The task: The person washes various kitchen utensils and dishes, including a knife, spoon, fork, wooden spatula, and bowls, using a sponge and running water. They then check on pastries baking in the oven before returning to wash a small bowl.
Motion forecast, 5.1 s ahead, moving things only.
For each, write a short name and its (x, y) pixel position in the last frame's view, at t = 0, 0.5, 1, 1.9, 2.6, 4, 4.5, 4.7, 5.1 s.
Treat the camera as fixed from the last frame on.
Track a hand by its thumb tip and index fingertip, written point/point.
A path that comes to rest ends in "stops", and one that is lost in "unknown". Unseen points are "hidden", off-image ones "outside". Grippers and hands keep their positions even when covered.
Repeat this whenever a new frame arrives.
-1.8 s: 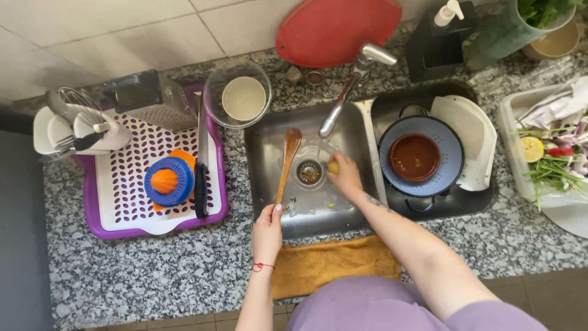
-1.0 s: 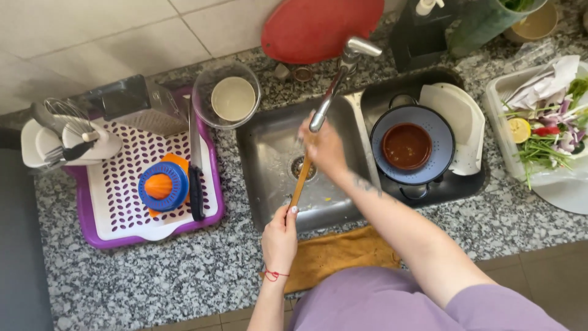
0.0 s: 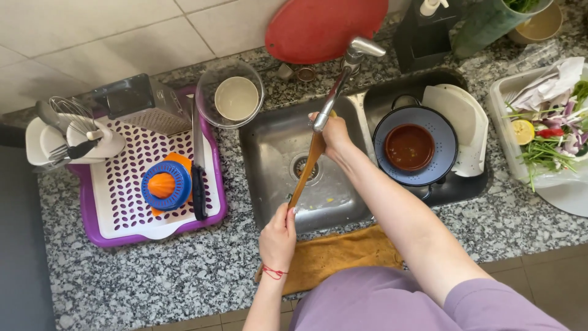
wooden spoon: (297, 193) (294, 201) (304, 201) (325, 182) (333, 167) (393, 115) (295, 177) (282, 180) (278, 189)
yellow sponge: (333, 116) (322, 130) (311, 145) (338, 141) (349, 128) (308, 169) stops
left hand: (295, 211)/(291, 206) (293, 216)/(293, 214) (297, 214)/(307, 216) (319, 195)/(328, 199) (310, 212)/(311, 224) (317, 133)/(313, 150) (279, 204)/(270, 210) (260, 222)/(250, 220) (257, 228)/(248, 221)
right hand: (307, 113)/(315, 120) (309, 122)/(318, 112) (302, 146)/(300, 148) (325, 131)/(327, 142) (333, 124)/(340, 135) (482, 70)/(469, 74) (319, 126)/(329, 107) (306, 127)/(318, 111) (313, 136)/(320, 127)

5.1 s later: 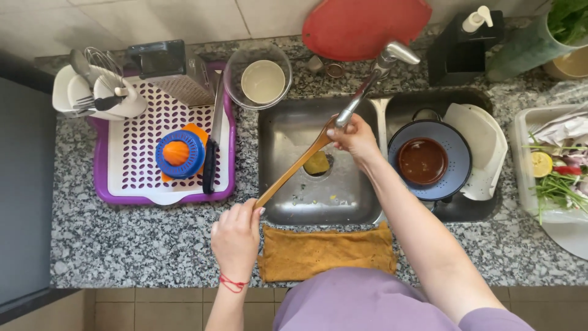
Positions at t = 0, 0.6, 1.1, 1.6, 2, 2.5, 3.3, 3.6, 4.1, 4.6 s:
wooden spoon: (287, 176) (285, 178) (283, 177) (282, 177) (281, 178) (286, 179) (282, 184) (204, 204) (182, 153) (222, 56)
left hand: (260, 209)/(253, 201) (252, 211)/(246, 203) (251, 212)/(245, 204) (247, 212)/(242, 205) (247, 213)/(242, 205) (254, 216)/(251, 210) (249, 222)/(251, 218) (178, 250)/(178, 238) (193, 238)/(192, 222) (250, 161)/(230, 137)
right hand: (329, 131)/(337, 123) (330, 138)/(329, 137) (334, 136)/(332, 139) (332, 135)/(329, 134) (320, 144)/(327, 132) (327, 136)/(330, 131) (324, 135)/(319, 129) (332, 165)/(332, 168) (291, 199)/(287, 197) (289, 79)/(285, 72)

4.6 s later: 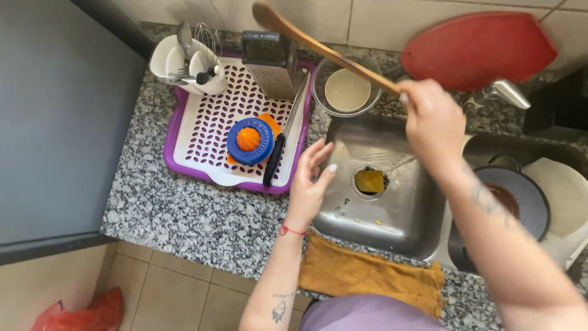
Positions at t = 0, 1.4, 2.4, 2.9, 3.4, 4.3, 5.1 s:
wooden spoon: (345, 62) hidden (332, 58) stops
yellow sponge: (369, 181) hidden (375, 185) (396, 170) (395, 165) (383, 182) (381, 181)
brown clay bowl: (503, 200) (481, 208) (363, 170) (364, 167) (395, 170) (395, 174) (384, 168)
left hand: (336, 169)/(321, 141) (442, 176)/(440, 174) (358, 161)/(358, 158) (355, 164)/(344, 148) (393, 163)/(382, 150) (393, 158)/(392, 142) (368, 142)/(378, 149)
right hand: (401, 98)/(397, 90) (495, 227)/(517, 222) (385, 180)/(379, 173) (386, 173)/(402, 168) (402, 171)/(400, 163) (391, 181)/(392, 179) (441, 144)/(431, 147)

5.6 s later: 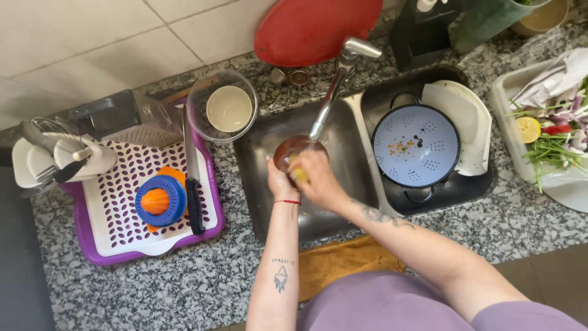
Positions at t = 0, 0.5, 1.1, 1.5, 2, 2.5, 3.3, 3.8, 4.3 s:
yellow sponge: (300, 173) (301, 163) (302, 150) (302, 150) (301, 150) (314, 144) (294, 157) (297, 142) hidden
brown clay bowl: (296, 156) (310, 169) (306, 175) (296, 161) (295, 152) (310, 159) (304, 166) (307, 150) (309, 156)
left hand: (272, 149)/(285, 151) (287, 154)/(302, 156) (278, 157)/(294, 157) (258, 152)/(275, 152) (278, 136)/(295, 144) (300, 158)/(290, 139) (288, 154)/(285, 138) (269, 140)/(278, 132) (277, 137)/(291, 141)
right hand: (296, 169)/(296, 159) (302, 134)/(301, 136) (292, 143)/(285, 141) (322, 137)/(305, 147) (287, 148)/(297, 155) (314, 154)/(314, 143) (302, 155)/(294, 154) (278, 150)/(292, 144) (321, 116)/(326, 122)

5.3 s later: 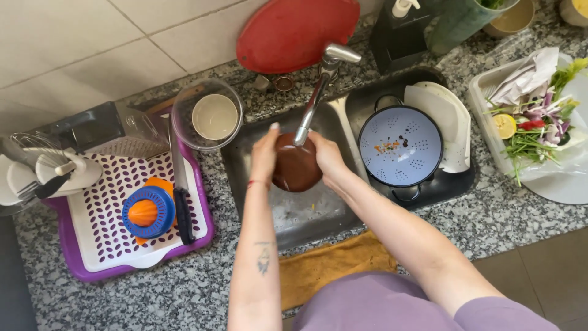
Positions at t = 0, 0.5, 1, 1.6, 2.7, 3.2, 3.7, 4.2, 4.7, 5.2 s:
brown clay bowl: (296, 163) (272, 164) (295, 154) (251, 210) (81, 244) (92, 239) (97, 244) stops
stained white plastic plate: (445, 121) (445, 121) (445, 121) (445, 121) (445, 121) (445, 121) (439, 118) (433, 118) (423, 107) (476, 125)
left hand: (279, 126)/(285, 134) (245, 155)/(267, 157) (277, 162)/(269, 141) (243, 203)/(227, 194) (135, 250)/(92, 249) (121, 250)/(106, 242) unknown
right hand: (298, 128)/(297, 139) (276, 187)/(277, 176) (317, 177)/(308, 171) (282, 184)/(267, 192) (244, 219)/(232, 197) (343, 192)/(337, 191) (430, 175)/(460, 164) (436, 162)/(444, 174) (455, 146)/(470, 133) (536, 145)/(542, 133)

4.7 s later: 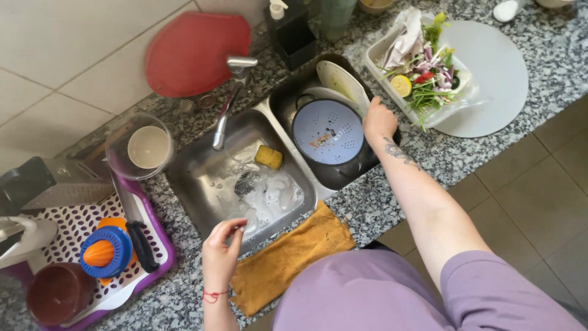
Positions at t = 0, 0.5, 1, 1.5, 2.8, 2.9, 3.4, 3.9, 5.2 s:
stained white plastic plate: (345, 89) (368, 91) (279, 185) (276, 191) (276, 191) hidden hidden hidden hidden
orange cloth: (289, 255) (289, 255) (289, 255) (289, 255) (560, 183) outside outside outside outside
chrome faucet handle: (242, 63) (242, 63) (242, 63) (233, 62) (440, 77) hidden hidden hidden hidden
left hand: (241, 229)/(247, 222) (235, 256)/(241, 248) (259, 275)/(262, 266) (241, 298)/(224, 291) (585, 241)/(586, 242) outside outside outside outside
right hand: (372, 115)/(379, 100) (397, 91)/(392, 80) (276, 159)/(277, 142) (263, 84)/(247, 66) (586, 190)/(577, 177) outside outside outside outside

